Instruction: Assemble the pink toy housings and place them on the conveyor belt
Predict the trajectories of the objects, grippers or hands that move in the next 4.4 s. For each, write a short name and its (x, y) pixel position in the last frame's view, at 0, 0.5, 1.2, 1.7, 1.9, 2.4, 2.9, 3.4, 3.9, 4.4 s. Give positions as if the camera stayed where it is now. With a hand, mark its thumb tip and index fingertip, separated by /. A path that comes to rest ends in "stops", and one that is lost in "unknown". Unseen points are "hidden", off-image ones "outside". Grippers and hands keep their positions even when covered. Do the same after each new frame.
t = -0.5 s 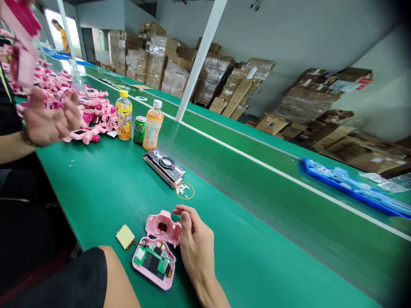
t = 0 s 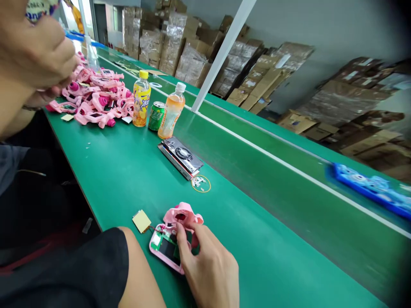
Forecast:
pink toy camera housing: (175, 238) (181, 238) (171, 235) (172, 236) (173, 237) (172, 237) (178, 241) (176, 245) (172, 242) (135, 159)
right hand: (182, 223)/(182, 224) (195, 223)/(191, 232) (186, 231)/(181, 221) (176, 238)/(175, 223) (178, 234)/(171, 227) (183, 232)/(176, 231) (194, 221)/(185, 216) (192, 221)/(192, 210) (185, 218)/(182, 218) (217, 230)/(193, 218)

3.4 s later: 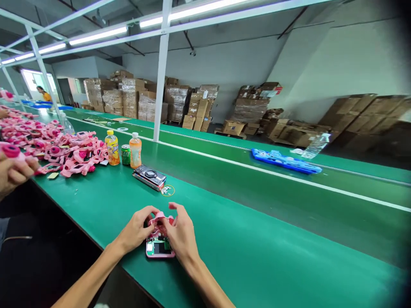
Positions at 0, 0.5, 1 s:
pink toy camera housing: (159, 237) (158, 238) (119, 191)
left hand: (158, 220)/(162, 217) (159, 217)/(162, 217) (117, 173)/(112, 177)
right hand: (163, 214)/(163, 208) (159, 214)/(158, 216) (171, 208)/(164, 213)

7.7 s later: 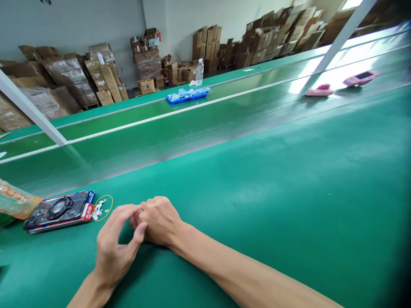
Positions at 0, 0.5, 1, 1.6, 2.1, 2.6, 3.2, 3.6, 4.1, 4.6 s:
left hand: (140, 220)/(141, 210) (137, 222)/(148, 215) (139, 224)/(143, 217) (140, 224)/(146, 214) (166, 292)/(170, 289) outside (83, 304)/(78, 286) (106, 298)/(109, 276) outside/(97, 297) outside/(90, 307)
right hand: (136, 219)/(140, 224) (136, 227)/(140, 228) (134, 227)/(140, 227) (136, 228)/(141, 228) (121, 219)/(134, 224) outside outside/(150, 287) (118, 302)/(121, 252) outside outside

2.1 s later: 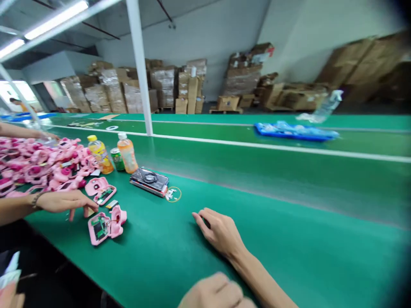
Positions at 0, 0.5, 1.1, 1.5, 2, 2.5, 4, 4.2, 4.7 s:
pink toy camera housing: (107, 225) (108, 232) (182, 279) (200, 294) outside outside outside outside outside
left hand: (239, 288)/(236, 290) (100, 229)/(105, 214) (158, 245)/(153, 233) (177, 254)/(176, 243) (167, 264)/(176, 248) (160, 266)/(175, 250) outside/(176, 256) outside/(188, 282) outside/(175, 296)
right hand: (195, 213)/(197, 223) (110, 229)/(116, 224) (201, 274)/(206, 276) (202, 262)/(201, 235) (160, 258)/(155, 258) (162, 254)/(159, 261) unknown

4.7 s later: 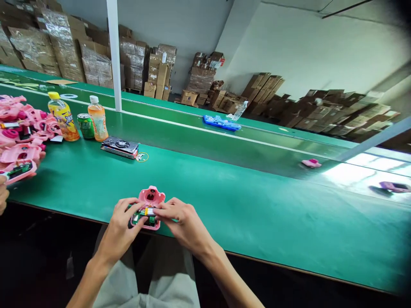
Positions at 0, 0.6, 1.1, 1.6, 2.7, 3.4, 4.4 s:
pink toy camera housing: (148, 210) (156, 204) (154, 204) (157, 207) (147, 185) (150, 185) (213, 161)
left hand: (144, 216)/(147, 204) (144, 210)/(147, 208) (146, 224)/(151, 206) (145, 223)/(155, 212) (133, 181)/(132, 169) (133, 183)/(134, 178) (103, 178)/(94, 173)
right hand: (156, 215)/(145, 217) (156, 222)/(149, 221) (159, 226)/(150, 221) (180, 202)/(170, 207) (144, 178)/(136, 172) (155, 190)/(146, 189) (211, 162)/(217, 160)

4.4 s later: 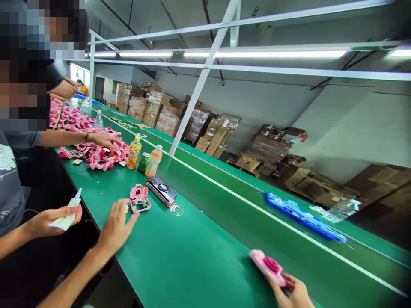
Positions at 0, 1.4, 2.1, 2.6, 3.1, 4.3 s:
pink toy camera housing: (139, 198) (181, 276) (169, 279) (164, 276) (167, 277) (173, 259)
left hand: (134, 211)/(130, 202) (161, 275)/(161, 269) (167, 254)/(168, 260) (164, 247)/(162, 262) (163, 251)/(157, 266) (167, 282)/(176, 278)
right hand: (264, 268)/(275, 271) (197, 255)/(200, 243) (165, 247)/(164, 241) (165, 243)/(160, 246) (167, 247)/(160, 250) outside

